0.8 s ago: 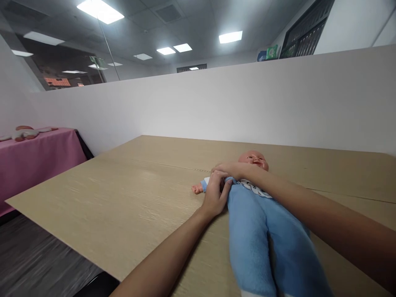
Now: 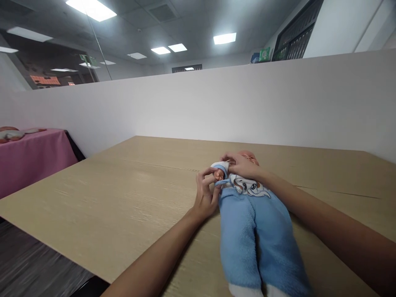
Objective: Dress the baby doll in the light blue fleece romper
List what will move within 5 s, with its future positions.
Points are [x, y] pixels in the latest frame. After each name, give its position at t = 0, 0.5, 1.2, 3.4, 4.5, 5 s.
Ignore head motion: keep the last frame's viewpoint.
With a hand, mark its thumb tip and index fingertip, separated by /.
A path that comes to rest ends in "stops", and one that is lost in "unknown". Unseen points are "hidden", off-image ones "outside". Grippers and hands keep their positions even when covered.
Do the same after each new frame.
left hand: [218, 185]/[218, 179] [212, 172]/[211, 174] [214, 173]/[213, 177] unknown
right hand: [229, 170]/[221, 163] [227, 175]/[230, 179] [234, 171]/[239, 177] [247, 168]/[243, 169] [244, 167]/[242, 171] unknown

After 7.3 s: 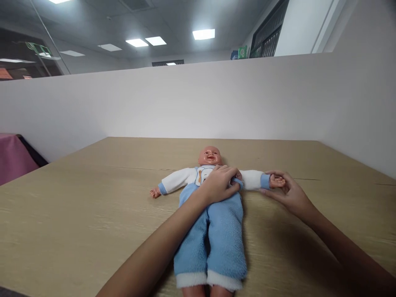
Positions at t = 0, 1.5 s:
left hand: [237, 184]/[241, 181] [230, 185]/[233, 180]

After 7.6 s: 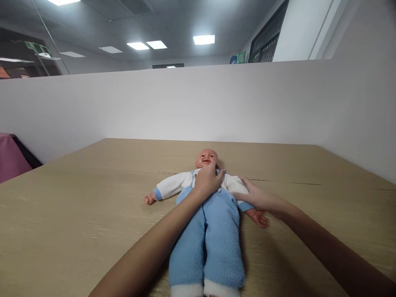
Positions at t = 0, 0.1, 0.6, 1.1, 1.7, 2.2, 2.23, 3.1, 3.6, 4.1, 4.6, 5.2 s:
left hand: [224, 170]/[221, 170] [223, 170]/[221, 169] [222, 170]/[220, 169] [222, 168]/[219, 170] [206, 166]/[206, 165] [187, 182]/[184, 191] [187, 182]/[184, 191] [184, 180]/[183, 188] [188, 184]/[184, 192] [187, 186]/[185, 193] [186, 186]/[186, 189] [241, 190]/[239, 176]

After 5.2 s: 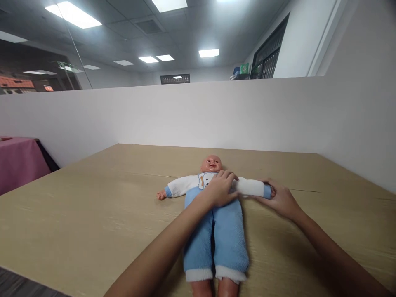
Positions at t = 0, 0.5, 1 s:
left hand: [241, 194]/[239, 181] [241, 192]/[235, 184] [229, 180]/[228, 171]
right hand: [255, 196]/[257, 184] [249, 195]/[252, 177] [237, 204]/[233, 194]

